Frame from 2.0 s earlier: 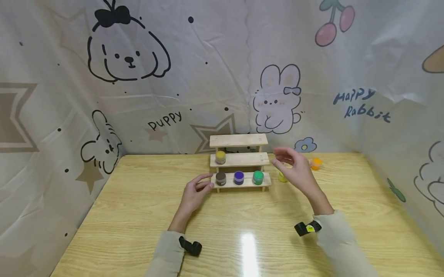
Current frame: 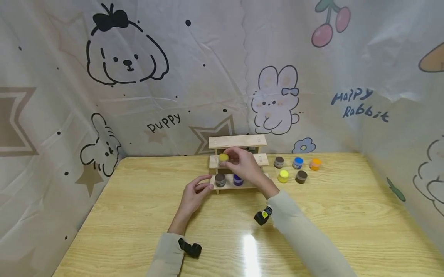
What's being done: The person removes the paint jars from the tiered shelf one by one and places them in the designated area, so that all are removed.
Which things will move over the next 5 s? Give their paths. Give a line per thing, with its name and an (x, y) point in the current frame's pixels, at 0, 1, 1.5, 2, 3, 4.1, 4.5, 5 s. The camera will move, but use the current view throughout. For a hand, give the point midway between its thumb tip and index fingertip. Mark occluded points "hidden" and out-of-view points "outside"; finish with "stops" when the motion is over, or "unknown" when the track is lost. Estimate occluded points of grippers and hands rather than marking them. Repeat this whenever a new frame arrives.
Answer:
mustard yellow paint jar: (223, 160) (260, 167) (285, 163) (308, 162) (323, 175) (320, 178) stops
right hand: (222, 158) (257, 165) (282, 163) (304, 160) (319, 171) (319, 169) (319, 162) (295, 162)

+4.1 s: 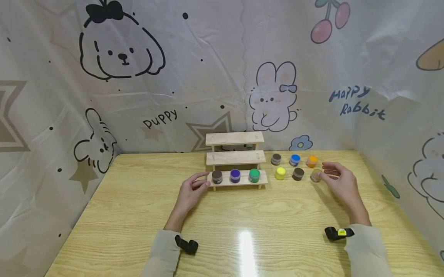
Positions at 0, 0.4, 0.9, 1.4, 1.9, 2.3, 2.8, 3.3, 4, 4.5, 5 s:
green paint jar: (254, 175) (254, 175) (254, 175) (254, 175) (254, 175) (254, 175) (264, 177) (280, 183) (286, 189) stops
right hand: (316, 167) (316, 160) (292, 160) (268, 167) (256, 173) (253, 173) (263, 175) (277, 181) (283, 186) stops

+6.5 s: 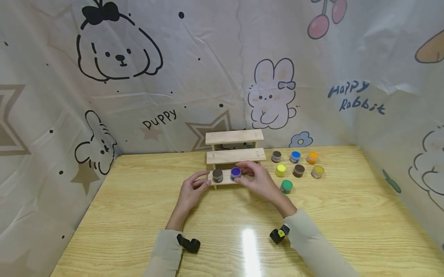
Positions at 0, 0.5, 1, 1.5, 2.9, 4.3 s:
purple paint jar: (236, 174) (236, 174) (246, 173) (271, 172) (305, 183) (305, 187)
right hand: (235, 172) (234, 172) (244, 171) (269, 170) (301, 180) (301, 182)

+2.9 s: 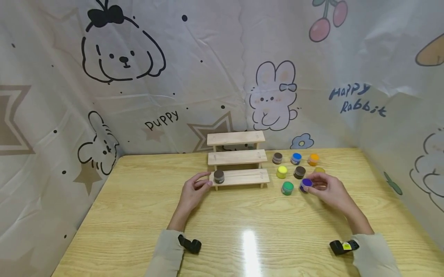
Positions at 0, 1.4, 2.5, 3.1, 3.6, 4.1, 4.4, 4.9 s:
dark brown paint jar: (219, 176) (219, 176) (219, 176) (219, 176) (219, 176) (219, 177) (222, 176) (236, 179)
right hand: (302, 181) (303, 183) (255, 170) (230, 173) (219, 174) (218, 174) (222, 174) (235, 177)

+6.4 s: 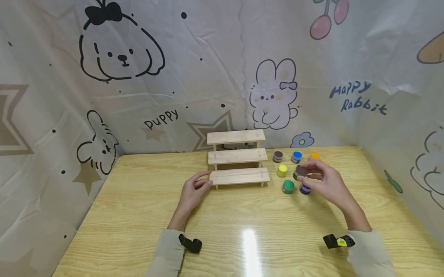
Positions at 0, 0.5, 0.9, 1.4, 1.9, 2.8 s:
dark brown paint jar: (300, 172) (319, 175) (325, 181) (326, 187) stops
right hand: (297, 171) (317, 173) (322, 178) (321, 184) (322, 184) (329, 172)

